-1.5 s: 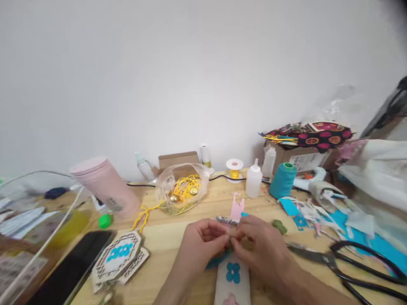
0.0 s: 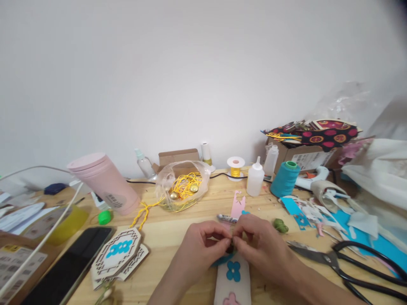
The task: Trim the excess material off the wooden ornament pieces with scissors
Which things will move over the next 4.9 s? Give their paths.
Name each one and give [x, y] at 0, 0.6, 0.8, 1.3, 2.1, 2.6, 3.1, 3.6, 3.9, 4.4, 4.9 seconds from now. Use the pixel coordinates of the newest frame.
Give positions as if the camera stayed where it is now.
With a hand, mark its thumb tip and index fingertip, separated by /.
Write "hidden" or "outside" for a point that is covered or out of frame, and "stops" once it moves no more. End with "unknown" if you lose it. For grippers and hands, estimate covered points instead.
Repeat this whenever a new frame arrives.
left hand: [231, 242]/[234, 243] [235, 246]/[238, 249] [234, 243]/[237, 251] [234, 248]/[234, 248] [233, 243]/[228, 235] [231, 248]/[227, 230] [230, 248]/[227, 229] [228, 244]/[224, 230] [229, 244]/[225, 229] [230, 237]/[234, 235] [226, 234]/[230, 236]
right hand: [238, 238]/[236, 244] [239, 239]/[236, 247] [238, 240]/[236, 247] [238, 240]/[234, 247] [237, 239]/[233, 243] [237, 243]/[227, 249] [235, 245]/[225, 249] [232, 243]/[223, 241] [231, 241]/[228, 243] [235, 241]/[233, 243] [235, 234]/[229, 235]

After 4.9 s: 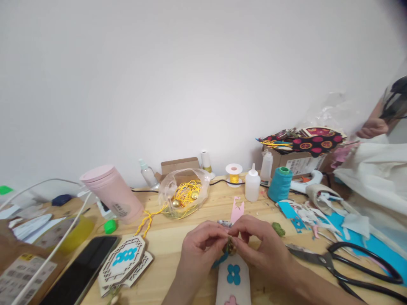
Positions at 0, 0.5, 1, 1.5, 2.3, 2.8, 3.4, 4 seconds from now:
left hand: [226, 238]/[229, 240] [229, 243]/[231, 248] [232, 247]/[237, 253] [230, 246]/[236, 251] [230, 248]/[232, 246] [231, 244]/[233, 244] [227, 241]/[231, 239] [227, 238]/[230, 236]
right hand: [234, 238]/[229, 239] [234, 246]/[233, 249] [236, 248]/[237, 253] [233, 253]/[236, 249] [232, 240]/[236, 250] [236, 243]/[236, 251] [234, 242]/[232, 247] [233, 237]/[226, 238]

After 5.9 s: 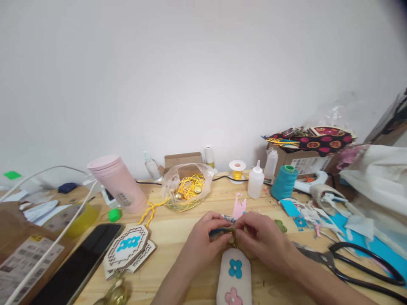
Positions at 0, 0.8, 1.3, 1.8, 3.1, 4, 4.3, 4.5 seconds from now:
left hand: [231, 235]/[236, 228] [229, 224]/[231, 230] [230, 224]/[228, 232] [229, 228]/[225, 226] [230, 236]/[234, 231] [236, 241]/[233, 227] stops
right hand: [240, 231]/[238, 238] [234, 229]/[237, 240] [233, 231]/[231, 239] [236, 229]/[230, 233] [235, 236]/[228, 244] [234, 235]/[225, 235] [235, 236]/[230, 242] [236, 236]/[232, 240]

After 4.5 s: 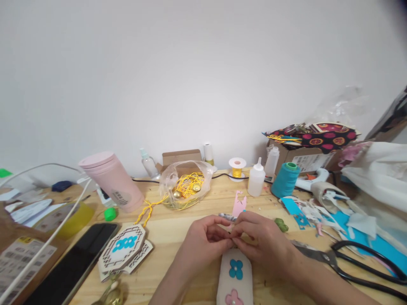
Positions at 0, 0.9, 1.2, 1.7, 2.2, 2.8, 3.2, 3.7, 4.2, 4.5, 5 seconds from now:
left hand: [236, 242]/[232, 226] [236, 236]/[230, 228] [231, 235]/[227, 228] [233, 237]/[228, 228] [235, 238]/[230, 229] [233, 235]/[228, 227] [228, 234]/[224, 225] [230, 230]/[225, 223] [231, 229]/[227, 220] [230, 229]/[228, 218] [229, 228]/[232, 221]

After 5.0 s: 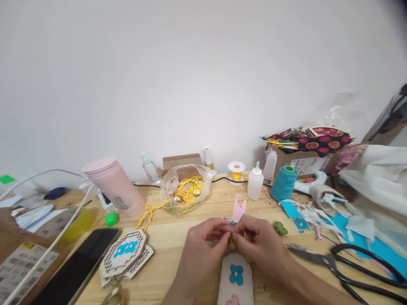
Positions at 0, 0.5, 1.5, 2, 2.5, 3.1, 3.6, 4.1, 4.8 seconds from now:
right hand: [236, 233]/[235, 242] [237, 233]/[234, 239] [236, 230]/[231, 234] [240, 235]/[236, 240] [239, 237]/[234, 241] [240, 235]/[236, 240] [238, 235]/[232, 237] [238, 233]/[229, 236] [237, 233]/[236, 238]

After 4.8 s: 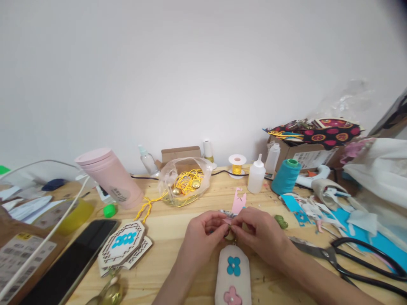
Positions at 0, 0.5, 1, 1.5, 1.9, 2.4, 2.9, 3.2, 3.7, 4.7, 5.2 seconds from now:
white ornament with blue and pink flowers, brass bell and teal cord: [233, 269] [233, 269] [234, 269] [233, 268] [233, 268] [239, 266] [246, 267] [246, 268] [246, 265] [234, 261] [225, 269]
left hand: [230, 225]/[229, 220] [230, 223]/[235, 222] [224, 222]/[232, 223] [222, 222]/[227, 218] [223, 236]/[224, 223] [205, 233]/[205, 236] [217, 239]/[216, 243] [212, 243]/[211, 247] [199, 243]/[198, 237] [191, 256]/[204, 241] [187, 241]/[199, 231]
right hand: [236, 226]/[235, 231] [237, 227]/[234, 233] [238, 228]/[236, 234] [234, 230]/[232, 229] [232, 238]/[224, 226] [240, 242]/[229, 233] [234, 239]/[229, 244] [237, 240]/[232, 249] [232, 242]/[225, 222] [251, 269]/[252, 260] [243, 278]/[240, 265]

